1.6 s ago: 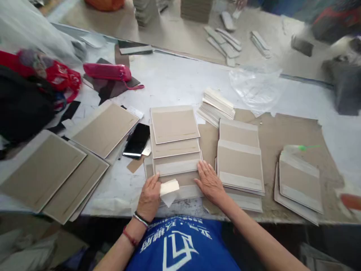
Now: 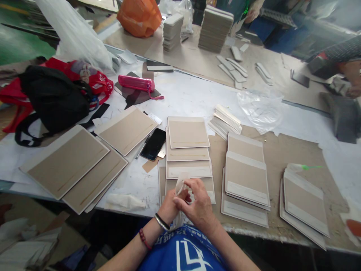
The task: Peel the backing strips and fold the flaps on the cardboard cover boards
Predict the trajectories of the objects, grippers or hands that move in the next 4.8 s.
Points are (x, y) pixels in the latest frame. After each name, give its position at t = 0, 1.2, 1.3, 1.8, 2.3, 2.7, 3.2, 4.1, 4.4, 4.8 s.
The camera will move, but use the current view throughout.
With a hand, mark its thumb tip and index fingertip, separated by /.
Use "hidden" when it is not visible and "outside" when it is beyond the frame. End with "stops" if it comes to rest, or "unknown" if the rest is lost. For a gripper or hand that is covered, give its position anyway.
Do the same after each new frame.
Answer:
bunch of white paper strips: (180, 194) (178, 181) (176, 179) (176, 173) stops
left hand: (191, 188)/(189, 199) (168, 179)/(175, 176) (168, 174)/(174, 172) (171, 168)/(174, 169) stops
right hand: (179, 196)/(183, 185) (181, 154)/(188, 156) (179, 153)/(186, 155) (178, 153)/(184, 155) (177, 153)/(182, 156) (177, 153)/(180, 155) (185, 155)/(188, 155) (204, 154)/(206, 155) stops

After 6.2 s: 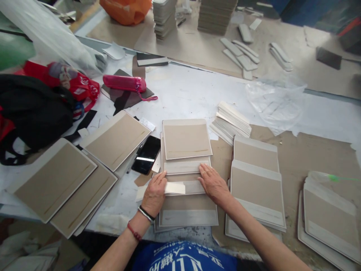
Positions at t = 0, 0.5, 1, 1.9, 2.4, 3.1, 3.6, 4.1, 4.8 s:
bunch of white paper strips: (170, 187) (170, 206) (171, 215) (174, 192) (175, 173) (176, 169) stops
left hand: (162, 184)/(169, 183) (182, 189)/(183, 189) (177, 195)/(181, 199) (172, 194)/(175, 196) (168, 168)/(172, 172) (168, 166)/(172, 168) stops
right hand: (199, 179)/(198, 169) (172, 181)/(175, 184) (172, 184)/(175, 193) (184, 147)/(190, 153) (176, 149)/(181, 152) (180, 153)/(185, 151) (204, 149)/(207, 150) (204, 149)/(207, 149) (185, 173)/(186, 156)

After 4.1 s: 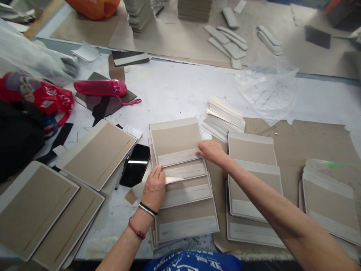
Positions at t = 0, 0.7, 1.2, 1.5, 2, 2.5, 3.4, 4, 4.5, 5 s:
bunch of white paper strips: (170, 180) (169, 180) (166, 182) (178, 188) (178, 181) (177, 181) outside outside outside outside
white paper strip: hidden hidden hidden hidden hidden hidden hidden hidden (40, 245) (24, 244)
left hand: (160, 177)/(165, 177) (159, 177)/(164, 176) (156, 182)/(162, 179) (166, 186)/(174, 180) (166, 181)/(175, 175) (165, 183)/(175, 175) (175, 247)/(180, 233) outside/(96, 261) outside outside/(19, 267)
right hand: (197, 152)/(201, 151) (178, 181)/(178, 162) (201, 172)/(203, 161) (190, 175)/(191, 161) (187, 176)/(186, 161) (187, 176)/(187, 159) (157, 238)/(175, 233) outside (27, 247)/(53, 241) (15, 243)/(31, 237)

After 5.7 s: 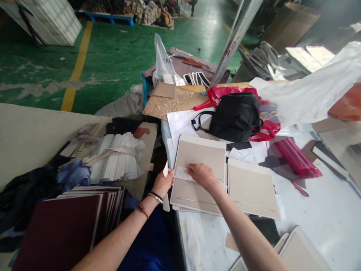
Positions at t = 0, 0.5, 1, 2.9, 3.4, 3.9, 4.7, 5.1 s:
bunch of white paper strips: (166, 175) (169, 175) (168, 174) hidden (170, 174) (179, 192) (185, 247) (184, 248)
white paper strip: (190, 175) (195, 176) (197, 176) (196, 176) (198, 177) stops
right hand: (188, 170)/(190, 173) (191, 175)/(194, 174) (221, 178)/(223, 182) (220, 178)/(224, 181) (206, 170)/(200, 175) (207, 204)/(205, 200) (196, 243)/(195, 256) (203, 235)/(202, 247)

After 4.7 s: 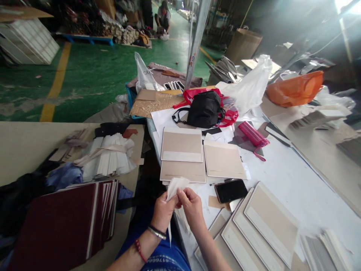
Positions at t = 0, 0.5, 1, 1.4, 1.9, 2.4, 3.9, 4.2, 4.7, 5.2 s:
bunch of white paper strips: (172, 197) (171, 200) (154, 193) (151, 178) (154, 174) (156, 173) (157, 174) (157, 174) (158, 174) (155, 173)
white paper strip: hidden (184, 193) (180, 179) (176, 176) (179, 178) (179, 175) (182, 176) stops
left hand: (181, 193)/(180, 194) (180, 194)/(180, 192) (165, 190)/(163, 193) (158, 172)/(156, 182) (163, 173)/(160, 178) (164, 175)/(161, 178) (166, 175)/(162, 179) (166, 175)/(162, 179) (166, 176)/(162, 179) (164, 176)/(159, 179)
right hand: (179, 190)/(180, 201) (185, 188)/(186, 198) (177, 175)/(181, 182) (169, 175)/(175, 176) (169, 174)/(172, 177) (194, 174)/(197, 178) (202, 175)/(203, 178) stops

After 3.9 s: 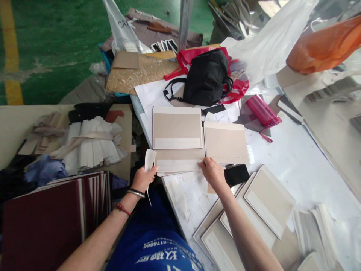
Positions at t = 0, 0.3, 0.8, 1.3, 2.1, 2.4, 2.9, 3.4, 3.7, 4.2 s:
bunch of white paper strips: (149, 166) (149, 165) (150, 166) (146, 165) (171, 204) (191, 220) (207, 268) outside outside outside
left hand: (159, 167)/(156, 170) (159, 167)/(156, 170) (159, 167)/(156, 170) (157, 168)/(152, 171) (191, 208)/(181, 191) (212, 233)/(203, 206) (227, 268)/(223, 245) outside outside outside
right hand: (201, 163)/(203, 166) (201, 163)/(203, 166) (201, 163)/(203, 166) (200, 163)/(204, 166) (176, 241)/(179, 233) (198, 264)/(198, 259) (255, 268)/(229, 253) outside outside outside

